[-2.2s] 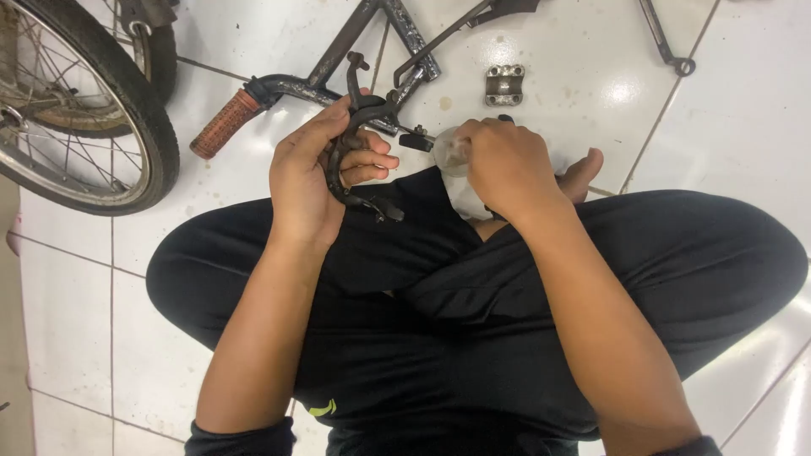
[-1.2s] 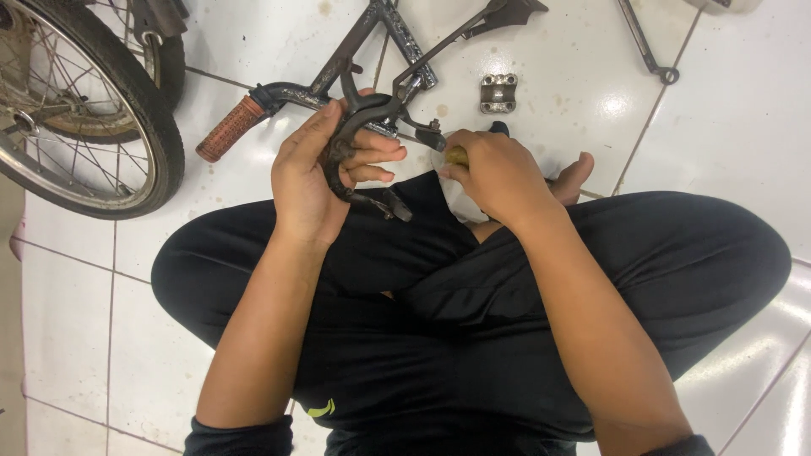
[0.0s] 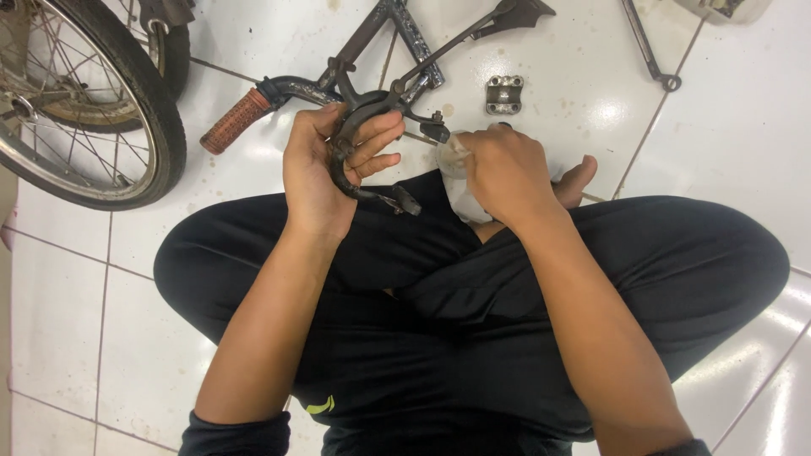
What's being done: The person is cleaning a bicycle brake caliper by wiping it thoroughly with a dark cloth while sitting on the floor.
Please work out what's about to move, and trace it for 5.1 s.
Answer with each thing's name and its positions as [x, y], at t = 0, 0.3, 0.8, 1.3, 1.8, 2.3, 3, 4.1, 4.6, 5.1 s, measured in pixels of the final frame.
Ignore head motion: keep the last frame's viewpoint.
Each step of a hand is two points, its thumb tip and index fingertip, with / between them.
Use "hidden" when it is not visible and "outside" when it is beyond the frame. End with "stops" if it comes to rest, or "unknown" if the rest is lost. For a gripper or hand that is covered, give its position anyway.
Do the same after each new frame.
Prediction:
black bicycle brake caliper: [346, 132] [346, 133] [351, 133] [360, 135] [361, 137] [362, 133] [387, 140] [395, 161] [393, 157] [387, 139]
small yellow soapy sponge: [459, 152] [460, 155] [465, 147] [469, 152] [461, 157] [484, 143] [411, 123] [403, 137] [396, 157] [402, 146]
left hand: [326, 108]/[361, 112] [329, 105]/[367, 110] [340, 107]/[379, 110] [355, 110]/[386, 111] [355, 108]/[389, 117] [349, 105]/[382, 112] [373, 118]/[404, 118] [361, 109]/[421, 123] [351, 113]/[408, 128] [338, 109]/[389, 120]
right hand: [472, 147]/[466, 159] [467, 156]/[454, 138] [474, 149]/[463, 137] [467, 150]/[465, 129] [463, 156]/[457, 148] [482, 148]/[476, 134] [426, 135]/[409, 120] [425, 143]/[409, 137] [426, 155]/[403, 146] [424, 151]/[414, 147]

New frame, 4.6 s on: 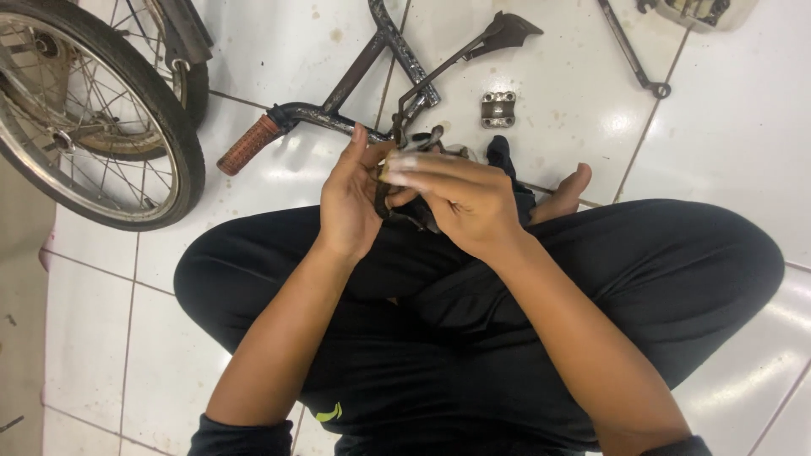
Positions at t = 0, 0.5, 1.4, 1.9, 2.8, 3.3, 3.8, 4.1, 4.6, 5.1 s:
black bicycle brake caliper: [390, 171] [383, 154] [393, 163] [392, 162] [388, 160] [386, 160] [395, 155] [391, 156] [378, 151] [388, 159]
small yellow soapy sponge: [389, 170] [396, 161] [393, 172] [380, 188] [429, 138] [450, 137] [439, 152] [446, 150] [445, 140] [401, 146]
left hand: [350, 131]/[404, 144] [336, 128]/[385, 137] [357, 127]/[407, 142] [351, 132]/[395, 145] [351, 133]/[387, 148] [352, 132]/[395, 146] [383, 150]/[392, 167] [374, 147]/[386, 163] [341, 130]/[381, 144] [335, 127]/[401, 131]
right hand: [417, 168]/[396, 160] [417, 165]/[407, 160] [409, 175]/[397, 169] [393, 187]/[381, 181] [449, 138]/[433, 137] [465, 141]/[456, 125] [456, 154]/[445, 147] [456, 156]/[454, 139] [458, 149]/[445, 141] [415, 154]/[404, 146]

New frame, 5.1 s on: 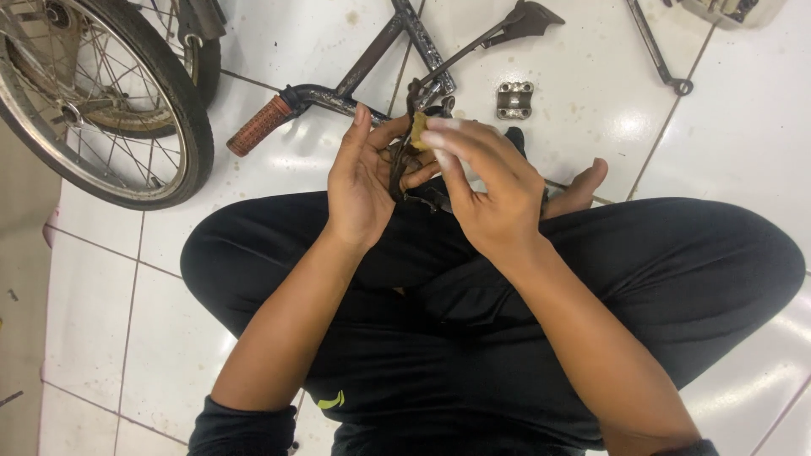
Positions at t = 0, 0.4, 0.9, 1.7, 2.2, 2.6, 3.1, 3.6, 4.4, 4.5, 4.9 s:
black bicycle brake caliper: [403, 146] [415, 135] [388, 120] [395, 128] [404, 131] [405, 131] [392, 128] [384, 117] [346, 102] [345, 103] [319, 94]
small yellow soapy sponge: [419, 130] [405, 165] [376, 188] [414, 149] [417, 153] [416, 160] [440, 157] [390, 176] [397, 179] [404, 169] [434, 161]
left hand: [351, 110]/[417, 117] [352, 114]/[418, 116] [314, 105]/[398, 100] [327, 107]/[407, 96] [344, 113]/[418, 105] [348, 113]/[422, 106] [324, 114]/[407, 105] [309, 116]/[389, 106] [286, 110]/[350, 86] [288, 115]/[354, 83] [261, 122]/[326, 70]
right hand: [434, 139]/[423, 130] [437, 156]/[408, 148] [399, 203]/[379, 193] [410, 166]/[418, 117] [417, 159]/[416, 130] [415, 159]/[415, 142] [435, 164]/[451, 132] [395, 175]/[383, 172] [420, 190]/[404, 170] [416, 181]/[409, 163] [437, 170]/[444, 148]

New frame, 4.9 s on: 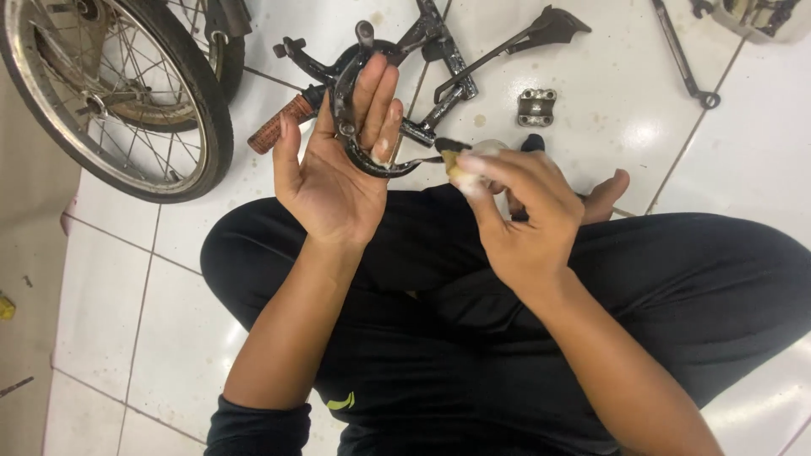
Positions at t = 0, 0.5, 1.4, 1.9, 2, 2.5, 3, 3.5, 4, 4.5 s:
black bicycle brake caliper: [343, 96] [330, 103] [389, 120] [389, 121] [391, 120] [366, 113] [399, 123] [433, 125] [433, 122] [429, 130]
small yellow soapy sponge: [456, 167] [408, 187] [470, 162] [456, 170] [433, 178] [428, 174] [420, 185] [420, 168] [437, 158] [447, 169]
left hand: [285, 122]/[351, 73] [274, 135]/[336, 85] [371, 132]/[393, 111] [372, 126]/[391, 118] [374, 123]/[391, 114] [321, 114]/[370, 89] [336, 120]/[409, 101] [368, 138]/[438, 109] [363, 135]/[440, 108] [351, 127]/[432, 122]
right hand: [459, 177]/[468, 155] [415, 203]/[420, 188] [480, 178]/[483, 134] [463, 171]/[464, 150] [450, 180]/[431, 166] [427, 195]/[417, 179] [432, 203]/[433, 183] [423, 193]/[422, 175] [448, 182]/[451, 170] [459, 191]/[464, 183]

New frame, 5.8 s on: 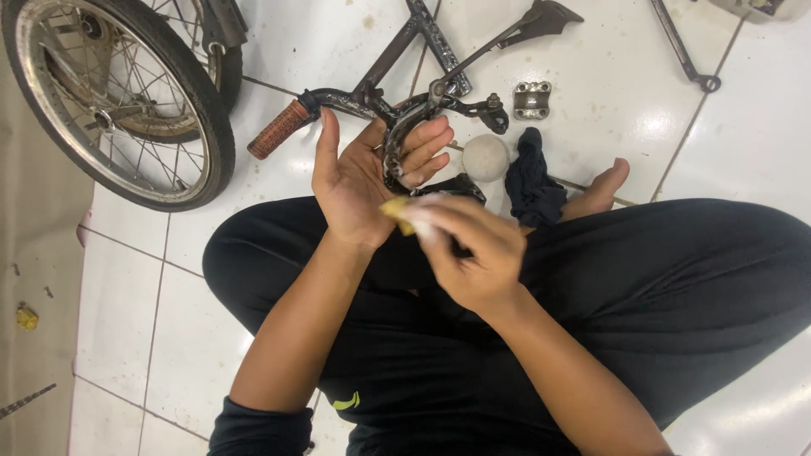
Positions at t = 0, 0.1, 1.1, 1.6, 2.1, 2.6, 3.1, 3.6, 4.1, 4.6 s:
black bicycle brake caliper: [397, 132] [395, 133] [425, 135] [415, 141] [440, 146] [450, 152] [435, 172] [429, 182] [435, 184] [438, 185]
small yellow soapy sponge: [399, 213] [431, 187] [424, 165] [431, 197] [421, 173] [431, 166] [446, 155] [449, 153] [471, 150] [465, 148]
left hand: [319, 118]/[399, 127] [321, 117]/[393, 131] [364, 129]/[431, 126] [351, 123]/[420, 136] [364, 125]/[434, 145] [372, 121]/[447, 152] [374, 120]/[457, 147] [372, 116]/[461, 143] [378, 121]/[465, 155] [402, 133]/[450, 163]
right hand: [416, 221]/[413, 205] [448, 199]/[453, 182] [440, 177]/[436, 153] [449, 205]/[444, 177] [444, 192]/[434, 159] [461, 169]/[443, 160] [475, 164]/[451, 163] [478, 168]/[459, 158] [483, 163]/[481, 156] [477, 159]/[471, 138]

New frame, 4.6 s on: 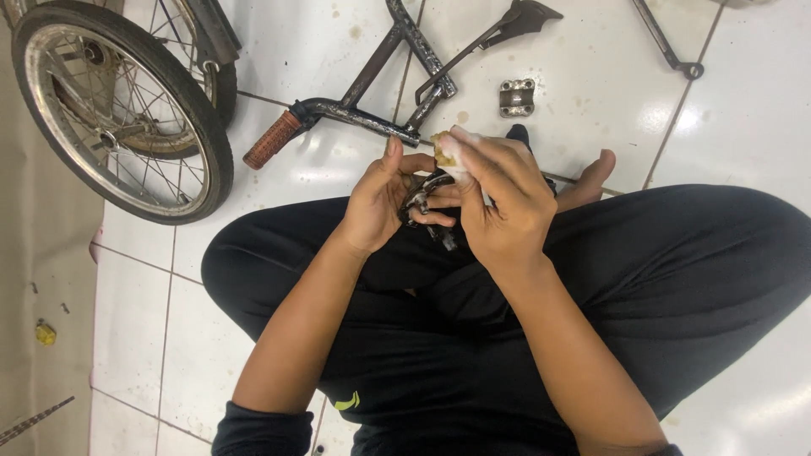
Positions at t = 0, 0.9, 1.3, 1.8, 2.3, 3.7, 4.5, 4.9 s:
black bicycle brake caliper: [427, 187] [426, 199] [425, 195] [422, 188] [417, 186] [407, 184] [411, 186] [412, 219]
small yellow soapy sponge: [446, 149] [435, 162] [484, 137] [462, 141] [448, 149] [414, 164] [467, 163] [451, 206]
left hand: [389, 138]/[439, 166] [396, 148]/[438, 188] [390, 143]/[449, 182] [386, 134]/[450, 166] [382, 133]/[441, 154] [362, 126]/[422, 143] [345, 143]/[430, 163] [336, 179]/[433, 182]
right hand: [459, 159]/[450, 139] [456, 166]/[437, 153] [493, 139]/[490, 114] [479, 147]/[464, 134] [466, 162]/[458, 135] [427, 172]/[416, 169] [493, 166]/[481, 156] [478, 209]/[467, 201]

